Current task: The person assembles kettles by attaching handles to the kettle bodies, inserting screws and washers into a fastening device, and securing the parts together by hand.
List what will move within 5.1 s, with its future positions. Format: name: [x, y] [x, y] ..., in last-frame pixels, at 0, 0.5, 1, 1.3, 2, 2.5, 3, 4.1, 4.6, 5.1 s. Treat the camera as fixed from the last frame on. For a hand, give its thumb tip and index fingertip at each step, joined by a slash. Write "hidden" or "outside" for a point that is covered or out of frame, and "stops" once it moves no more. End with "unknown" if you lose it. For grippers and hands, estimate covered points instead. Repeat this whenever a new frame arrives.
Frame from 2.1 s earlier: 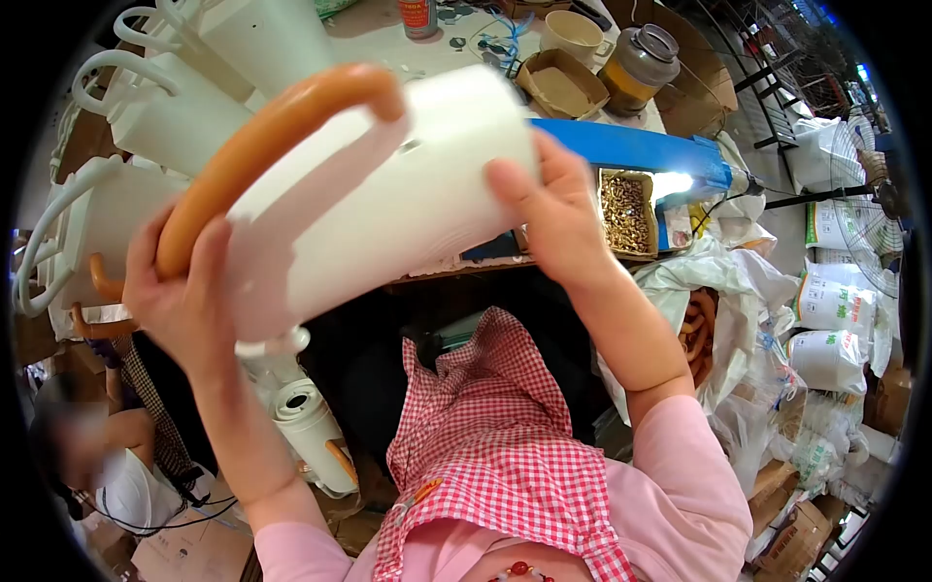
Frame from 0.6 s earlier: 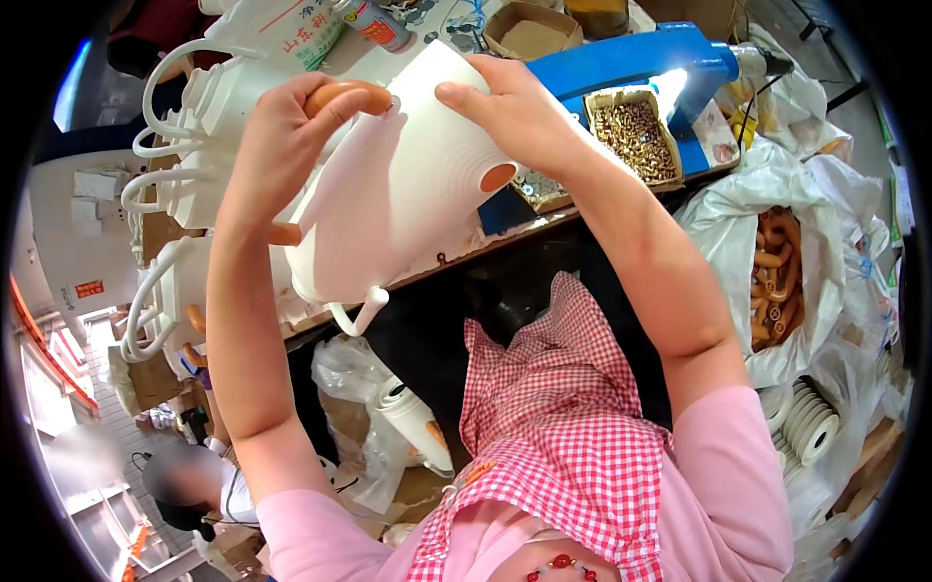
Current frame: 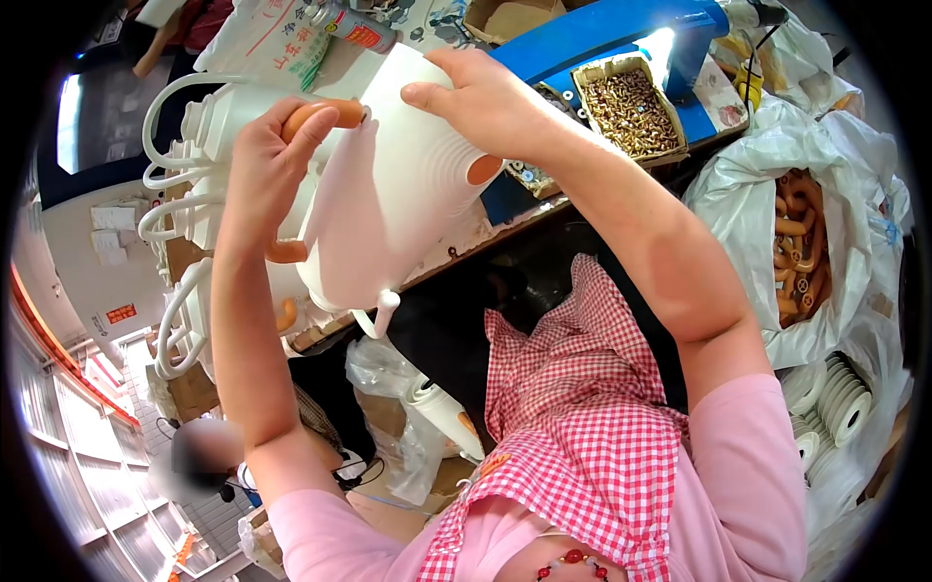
white kettle with orange handle: [390, 186] [386, 188] [384, 190] [385, 186] [380, 204] [401, 305] [563, 324] [566, 315] [550, 318] [365, 413]
round white kettle base cap: hidden hidden hidden hidden hidden hidden hidden [592, 280] [586, 245] [305, 376]
left hand: [333, 105]/[329, 119] [333, 106]/[329, 127] [345, 120]/[333, 126] [349, 122]/[336, 126] [341, 112]/[334, 118] [305, 342]/[312, 312] [518, 407]/[498, 352] [506, 422]/[488, 380] [531, 433]/[500, 390] [355, 473]/[343, 469]
right hand: [411, 91]/[412, 78] [410, 93]/[417, 78] [414, 91]/[424, 73] [412, 89]/[422, 71] [418, 102]/[437, 99] [850, 388]/[854, 389] [788, 331]/[803, 319] [614, 363]/[614, 287] [604, 285]/[606, 235] [590, 199]/[579, 197]

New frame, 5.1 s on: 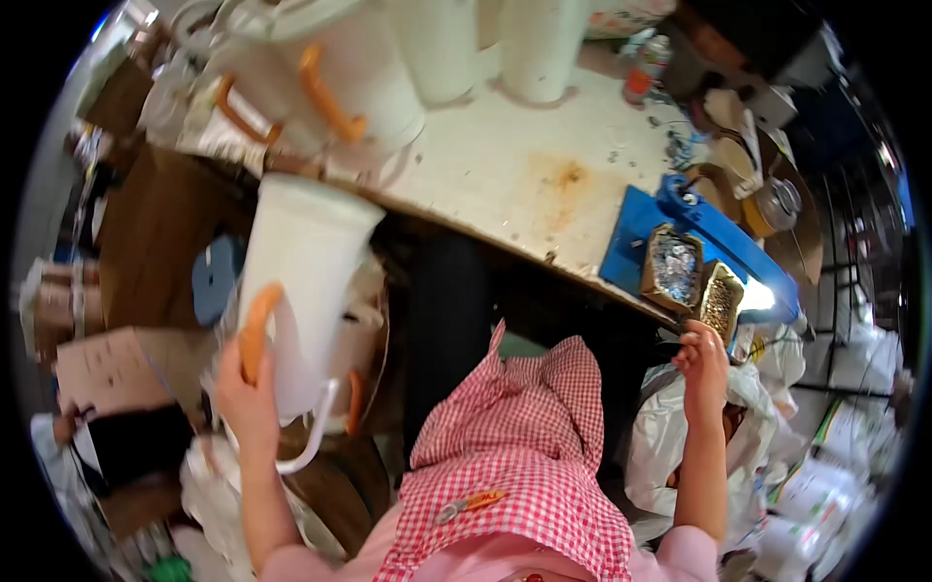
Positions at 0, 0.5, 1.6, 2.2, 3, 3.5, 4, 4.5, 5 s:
white kettle with orange handle: [299, 291] [299, 318] stops
white kettle body: [542, 47] [542, 47] [502, 378] [510, 377] [524, 370] [517, 372] [518, 373] [524, 369] [524, 366]
left hand: [263, 354]/[248, 335] [539, 53]/outside [453, 318]/[460, 292] [454, 329]/[453, 299] [478, 302]/[475, 277] [470, 300]/[474, 276] [476, 296]/[481, 272] [480, 290]/[483, 269] [476, 286]/[482, 272]
right hand: [707, 331]/[691, 322] [640, 326]/[632, 319] [634, 391]/[636, 392] [719, 292]/[720, 292] [707, 174]/[700, 169] [706, 192]/[707, 186] [672, 260]/[672, 259] [722, 181]/[725, 175] [708, 191]/[708, 186]

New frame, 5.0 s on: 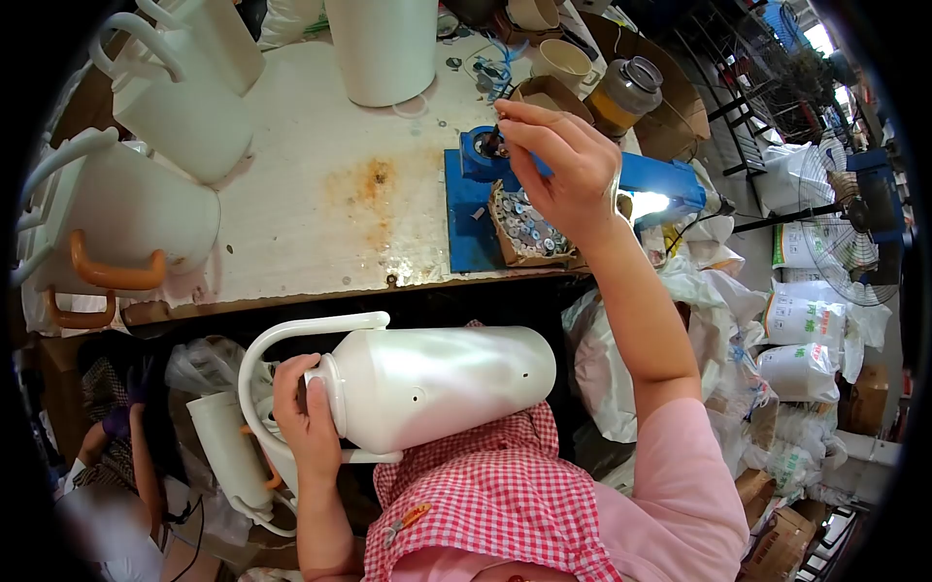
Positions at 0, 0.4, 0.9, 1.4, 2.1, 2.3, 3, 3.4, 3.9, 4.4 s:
white kettle body: [434, 386] [325, 337] [519, 154] [551, 155] [596, 187] [582, 185] [553, 159] [576, 168] [545, 181] [525, 209]
curved orange handle: hidden hidden hidden hidden hidden hidden [692, 361] [701, 345] [687, 202] [592, 154]
left hand: [317, 382]/[317, 361] [149, 402]/[164, 383] [322, 121]/[344, 122] [377, 116]/[397, 123] [498, 101]/[481, 73] [515, 121]/[503, 87] [497, 106]/[486, 85] [501, 117]/[493, 86] [526, 144]/[497, 95] [514, 148]/[486, 99]
right hand: [517, 135]/[511, 131] [460, 289]/[444, 269] [654, 163]/[650, 146] [679, 174]/[672, 158] [684, 193]/[688, 185] [724, 306]/[708, 309] [681, 367]/[688, 361] [695, 342]/[698, 335] [603, 133]/[608, 138] [497, 81]/[519, 100]

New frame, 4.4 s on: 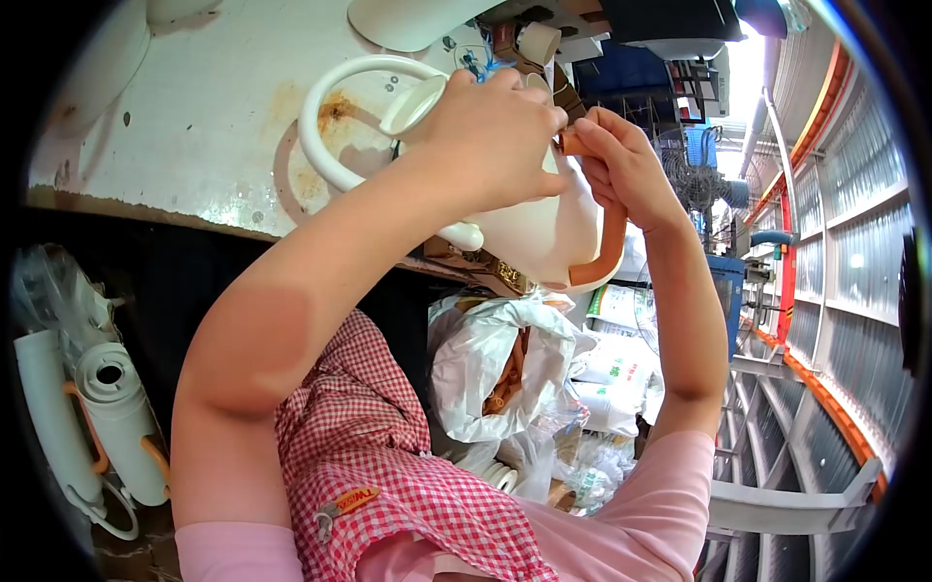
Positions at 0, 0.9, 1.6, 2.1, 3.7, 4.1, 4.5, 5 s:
white kettle body: [524, 226] [543, 220] [549, 202] [555, 215] [258, 353] [242, 370] [242, 366] [327, 283]
curved orange handle: [613, 218] [612, 187] [586, 141] [630, 165] [255, 179] [222, 188] [232, 181] [282, 151]
left hand: [549, 175]/[545, 120] [552, 181]/[546, 128] [551, 177]/[551, 120] [550, 182]/[558, 128] [257, 252]/[200, 184] [254, 269]/[193, 199] [242, 257]/[182, 200] [231, 212]/[196, 158]
right hand: [578, 121]/[579, 145] [561, 136]/[586, 139] [558, 137]/[583, 141] [645, 133]/[643, 122] [508, 233]/[507, 212] [570, 202]/[570, 189] [560, 146]/[550, 136] [554, 145]/[546, 142]

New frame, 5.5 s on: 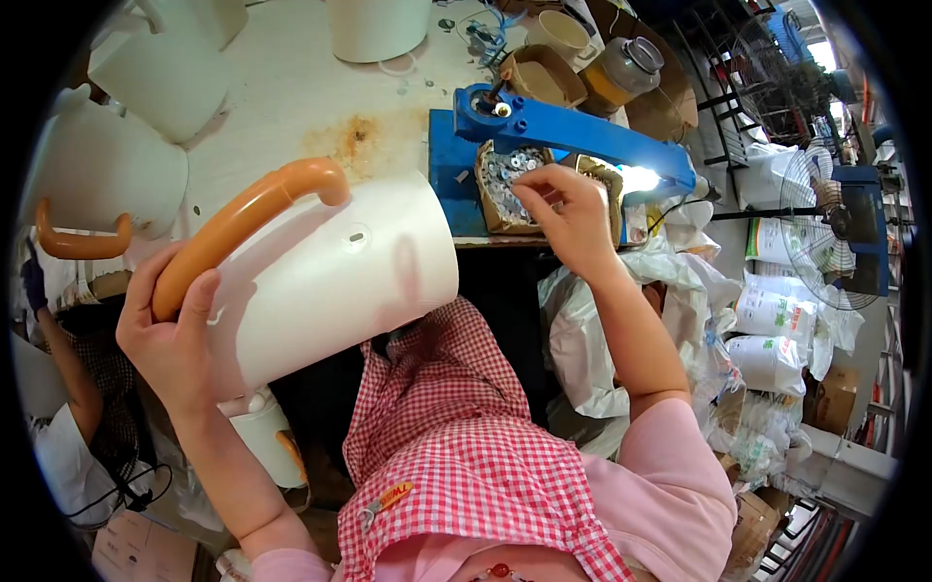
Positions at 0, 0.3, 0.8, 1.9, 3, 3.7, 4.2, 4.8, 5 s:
white kettle body: [323, 284] [328, 278] [334, 273] [449, 92] [472, 130] [493, 133] [500, 133] [478, 174] [348, 215]
curved orange handle: [240, 218] [244, 205] [248, 208] outside [469, 10] [490, 36] [489, 38] [450, 22] [264, 110]
small metal washer: hidden [509, 184] [527, 65] hidden hidden hidden hidden hidden hidden
left hand: [207, 269]/[180, 251] [204, 256]/[180, 237] [212, 258]/[183, 239] [349, 17]/outside [527, 33]/[479, 31] [519, 70]/[478, 48] [517, 69]/[483, 49] [469, 42]/[460, 38] [312, 118]/[309, 112]
right hand: [528, 184]/[524, 173] [514, 182]/[514, 176] [546, 84]/[551, 75] [569, 114]/[539, 91] [564, 110]/[534, 98] [559, 109]/[530, 109] [562, 111]/[536, 118] [591, 155]/[593, 146] [667, 350]/[678, 342]

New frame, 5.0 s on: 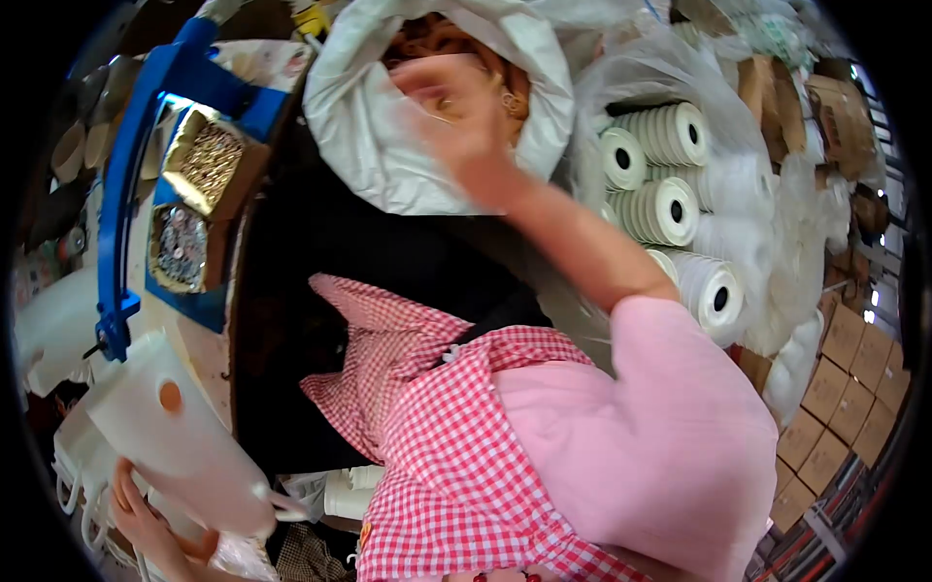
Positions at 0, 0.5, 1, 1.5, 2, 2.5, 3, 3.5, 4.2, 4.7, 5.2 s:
white kettle body: [178, 436] [325, 370] [330, 347] [272, 416] [244, 463] [293, 410] [246, 524] [206, 576] [190, 544] stops
white kettle body: [55, 323] [55, 323] [55, 323] [55, 323] [55, 323] [55, 323] [55, 323] [55, 323] [55, 332] [252, 462] [342, 356]
curved orange handle: [128, 502] [283, 462] [305, 447] [294, 503] [304, 486] [361, 484] [300, 516] [203, 575] [212, 566] stops
round white kettle base cap: [676, 211] [678, 205] [430, 91] [193, 381] [181, 402] [298, 276] [203, 470] [203, 532] outside outside hidden
left hand: [127, 479]/[127, 468] [304, 461]/[287, 455] [328, 461]/[294, 438] [330, 489]/[303, 485] [349, 465]/[318, 467] [373, 477]/[357, 481] [348, 490]/[300, 483] [202, 545]/[199, 544] unknown
right hand: [403, 109]/[400, 82] [652, 206]/[672, 196] [479, 132]/[487, 56] [307, 384]/[226, 320] [239, 363]/[214, 318] [70, 266]/[97, 267] [159, 491]/[107, 353] [141, 350]/[127, 326] [209, 427]/[210, 408] [249, 442]/[215, 384] [287, 295]/[281, 280]

